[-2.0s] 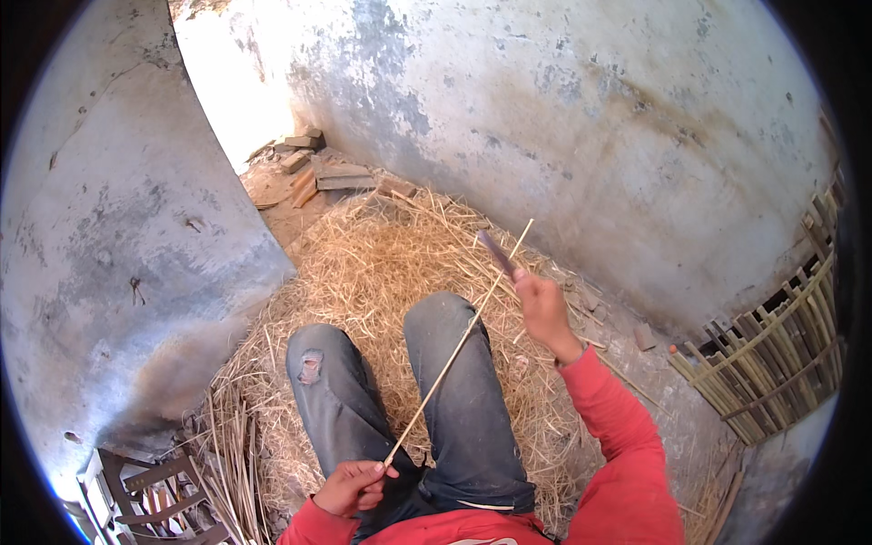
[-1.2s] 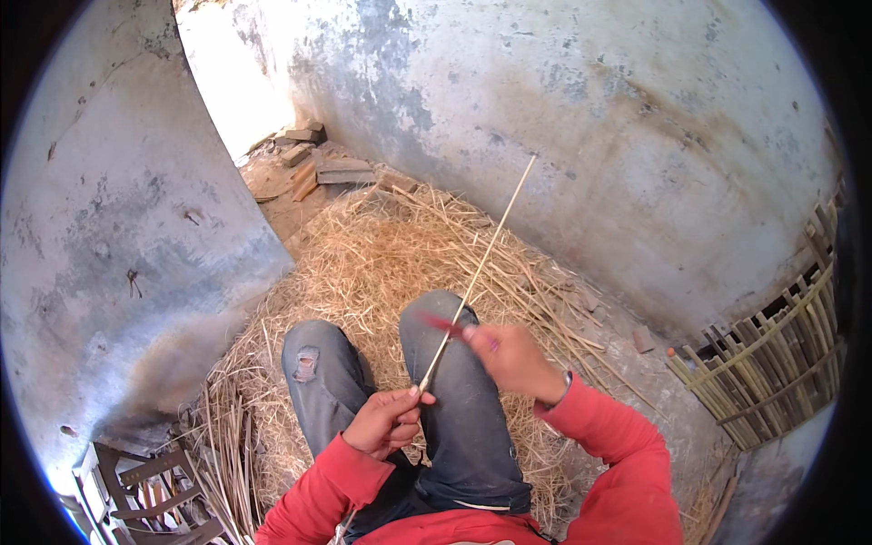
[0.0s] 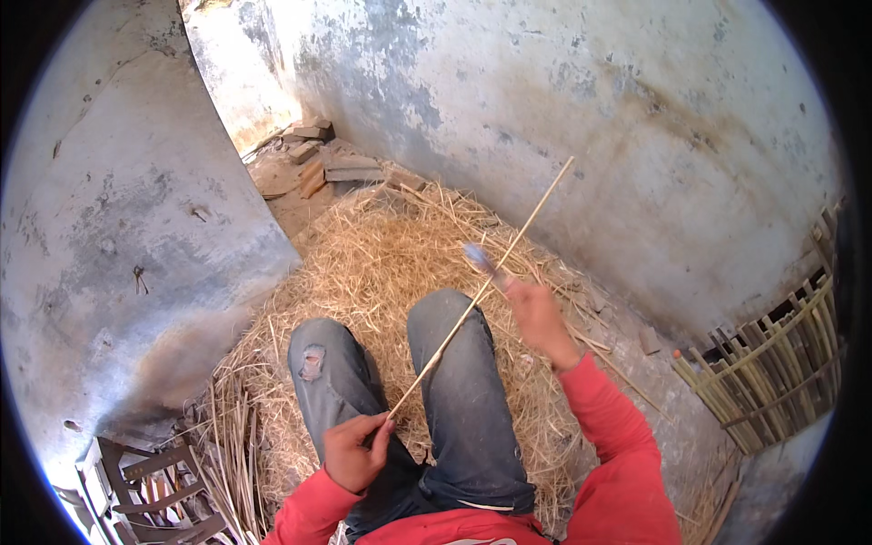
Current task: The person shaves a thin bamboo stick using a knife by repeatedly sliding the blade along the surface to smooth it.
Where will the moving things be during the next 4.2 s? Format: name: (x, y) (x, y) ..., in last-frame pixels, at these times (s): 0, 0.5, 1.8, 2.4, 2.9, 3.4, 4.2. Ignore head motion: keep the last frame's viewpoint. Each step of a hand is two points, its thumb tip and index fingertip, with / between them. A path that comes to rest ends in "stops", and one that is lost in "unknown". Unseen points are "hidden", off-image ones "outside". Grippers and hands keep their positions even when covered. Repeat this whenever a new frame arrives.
thin bamboo stick: (470, 308) (477, 311) (469, 308) (418, 230) (363, 187) (385, 210) (382, 198)
knife with pink handle: (493, 274) (480, 310) (483, 290) (460, 179) (376, 164) (388, 186) (442, 133)
left hand: (387, 425)/(388, 418) (402, 406)/(402, 397) (403, 395)/(403, 386) (356, 321)/(356, 306) (315, 231)/(321, 223) (351, 255)/(353, 251) (339, 251)/(338, 252)
right hand: (507, 282)/(511, 308) (496, 312)/(504, 338) (485, 305)/(493, 331) (452, 201)/(465, 226) (392, 171)/(407, 179) (403, 195)/(410, 201) (424, 147)/(443, 142)

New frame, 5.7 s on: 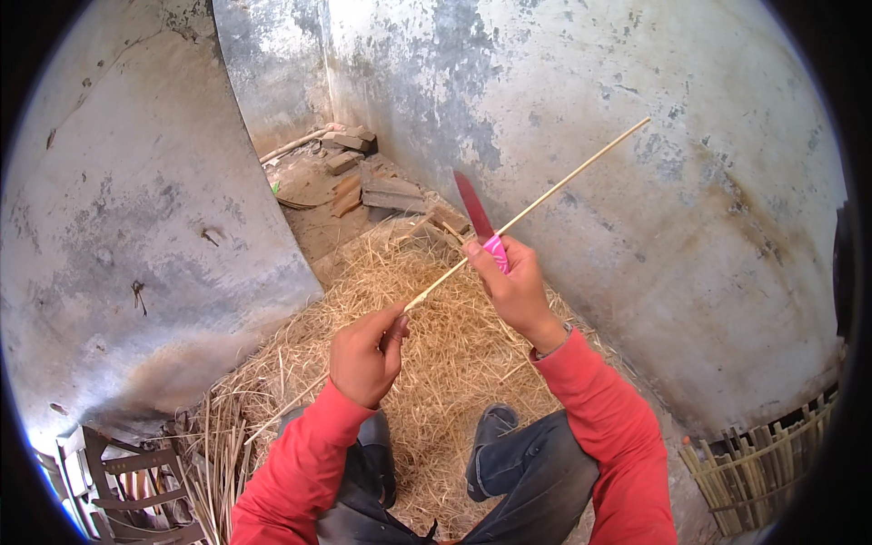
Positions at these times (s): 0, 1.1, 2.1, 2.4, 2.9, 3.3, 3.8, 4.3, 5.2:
thin bamboo stick: (439, 282) (408, 292) (425, 292) (432, 306) (448, 308) (435, 310) (421, 313) (404, 321) (395, 330)
knife with pink handle: (484, 229) (454, 240) (563, 204) (640, 229) (629, 224) (621, 223) (531, 250) (431, 306) (430, 317)
left hand: (400, 322)/(403, 305) (387, 324)/(386, 315) (368, 338)/(369, 329) (335, 365)/(337, 357) (351, 358)/(352, 352) (381, 338)/(378, 332) (398, 332)/(396, 327) (397, 332)/(395, 327) (380, 346)/(373, 350)
right hand: (472, 248)/(467, 255) (463, 255)/(478, 290) (561, 212)/(560, 251) (636, 229)/(615, 250) (598, 220)/(577, 231) (593, 215)/(563, 227) (505, 248)/(489, 270) (438, 313)/(456, 325) (434, 328)/(454, 342)

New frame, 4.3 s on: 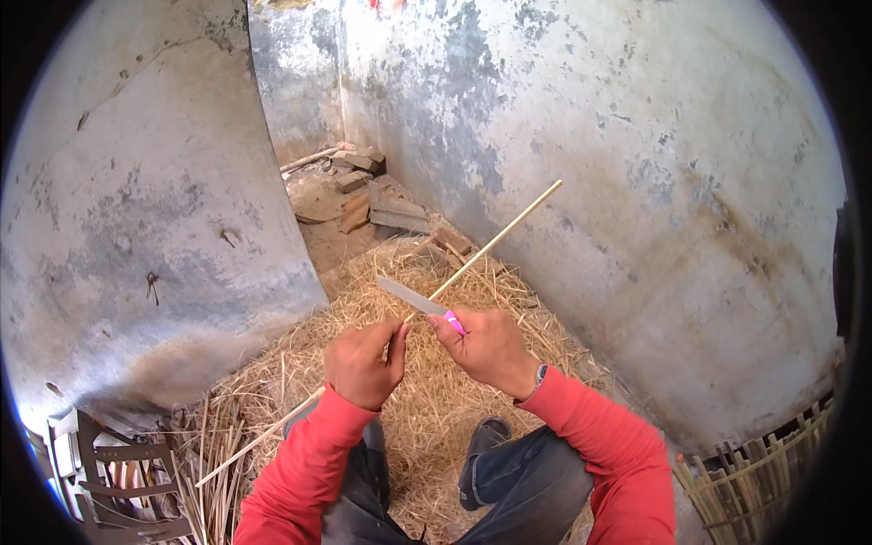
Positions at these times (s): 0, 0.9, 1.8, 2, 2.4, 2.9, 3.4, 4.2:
thin bamboo stick: (409, 319) (400, 329) (386, 330) (383, 336) (375, 340) (375, 333) (377, 340) (399, 344)
knife with pink handle: (433, 308) (432, 318) (532, 259) (457, 299) (502, 253) (462, 288) (524, 240) (569, 245)
left hand: (402, 329)/(400, 324) (385, 343)/(379, 345) (369, 348)/(365, 353) (375, 347)/(370, 351) (365, 352)/(360, 357) (366, 343)/(373, 357) (369, 347)/(375, 364) (381, 364)/(381, 368)
right hand: (440, 313)/(455, 327) (436, 327)/(452, 342) (533, 257)/(538, 292) (459, 309)/(475, 327) (502, 264)/(506, 288) (466, 302)/(470, 316) (520, 245)/(519, 273) (529, 262)/(525, 267)

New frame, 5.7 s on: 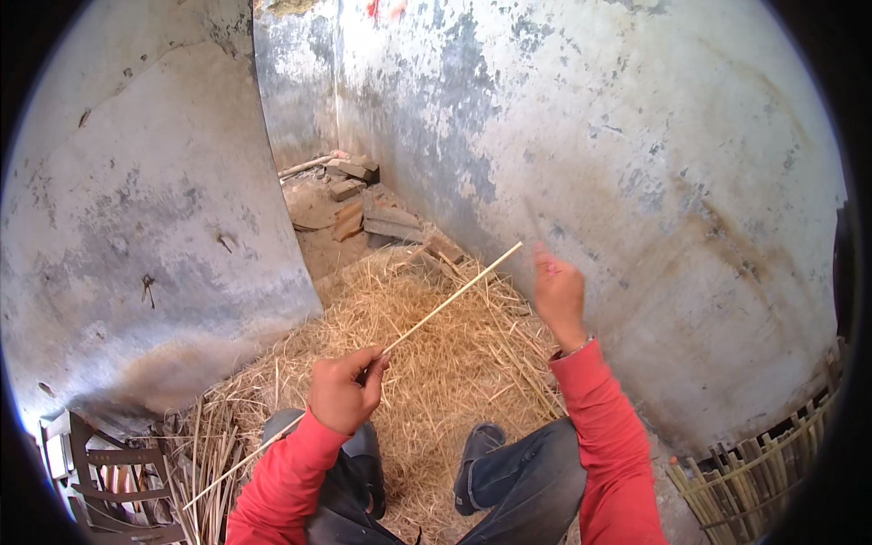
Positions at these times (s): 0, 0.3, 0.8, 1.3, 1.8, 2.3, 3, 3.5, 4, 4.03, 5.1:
thin bamboo stick: (388, 349) (383, 343) (379, 339) (404, 353) (396, 343) (396, 337) (413, 338) (418, 322) (422, 317) (423, 316) (430, 328)
knife with pink handle: (541, 248) (514, 280) (443, 297) (508, 268) (583, 239) (509, 253) (506, 258) (563, 235) (435, 294) (431, 295) (543, 240)
left hand: (380, 360)/(379, 352) (374, 356)/(374, 345) (373, 352)/(372, 341) (394, 365)/(395, 355) (357, 372)/(359, 363) (375, 358)/(376, 352) (391, 359)/(391, 353) (372, 358)/(369, 350) (395, 349)/(392, 343) (395, 349)/(392, 343) (388, 365)/(390, 368)
right hand: (536, 249)/(542, 283) (508, 278)/(519, 310) (450, 307)/(461, 327) (484, 278)/(493, 305) (578, 246)/(565, 258) (520, 262)/(517, 284) (488, 268)/(486, 282) (562, 243)/(550, 264) (445, 304)/(453, 323) (442, 306)/(450, 325) (549, 253)/(541, 276)

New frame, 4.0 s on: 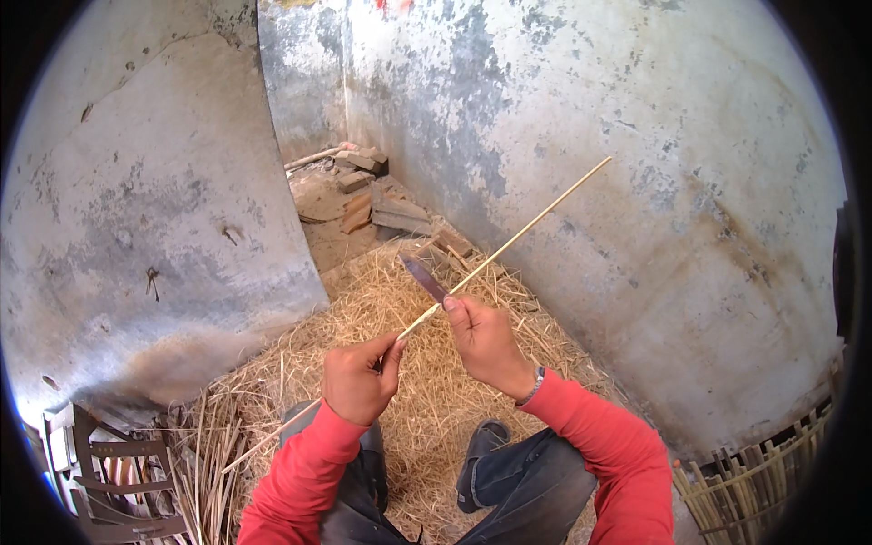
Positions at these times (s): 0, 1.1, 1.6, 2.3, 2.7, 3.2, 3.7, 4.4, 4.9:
thin bamboo stick: (429, 312) (435, 324) (428, 321) (430, 331) (425, 326) (427, 330) (422, 328) (429, 325) (418, 311)
knife with pink handle: (437, 290) (553, 236) (433, 302) (528, 239) (533, 246) (425, 313) (454, 286) (428, 309) (452, 284)
left hand: (399, 345)/(396, 339) (392, 362)/(394, 364) (395, 353)/(398, 360) (388, 360)/(399, 375) (386, 365)/(394, 369) (399, 361)/(404, 368) (384, 361)/(397, 378) (400, 360)/(404, 366) (390, 351)/(396, 360)
right hand: (449, 302)/(456, 321) (560, 249)/(550, 273) (444, 310)/(451, 327) (534, 251)/(526, 274) (549, 254)/(545, 276) (440, 322)/(448, 339) (465, 294)/(471, 322) (446, 314)/(454, 327) (456, 302)/(462, 335)

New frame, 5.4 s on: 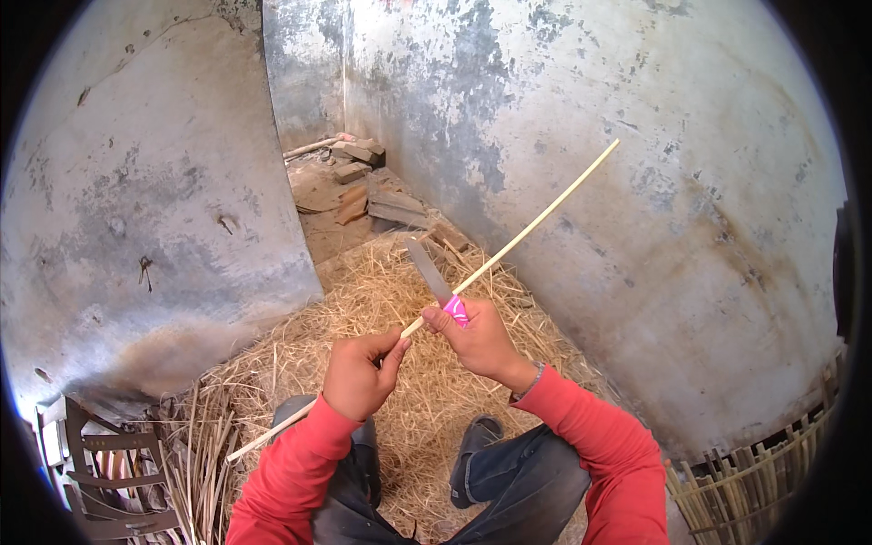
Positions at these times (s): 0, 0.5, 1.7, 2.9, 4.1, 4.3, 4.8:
thin bamboo stick: (420, 322) (405, 294) (385, 288) (422, 297) (424, 311) stops
knife with pink handle: (443, 292) (422, 317) (433, 311) (463, 268) (491, 256) (435, 286) (464, 267)
left hand: (404, 344)/(403, 335) (386, 333)/(383, 324) (369, 321)/(371, 324) (387, 335)/(385, 324) (384, 339)/(390, 326) (385, 340)/(389, 325) (385, 335)/(381, 324)
right hand: (427, 313)/(436, 333) (419, 329)/(438, 344) (428, 334)/(441, 333) (473, 282)/(477, 311) (501, 264)/(499, 293) (448, 295)/(455, 324) (464, 283)/(466, 321)

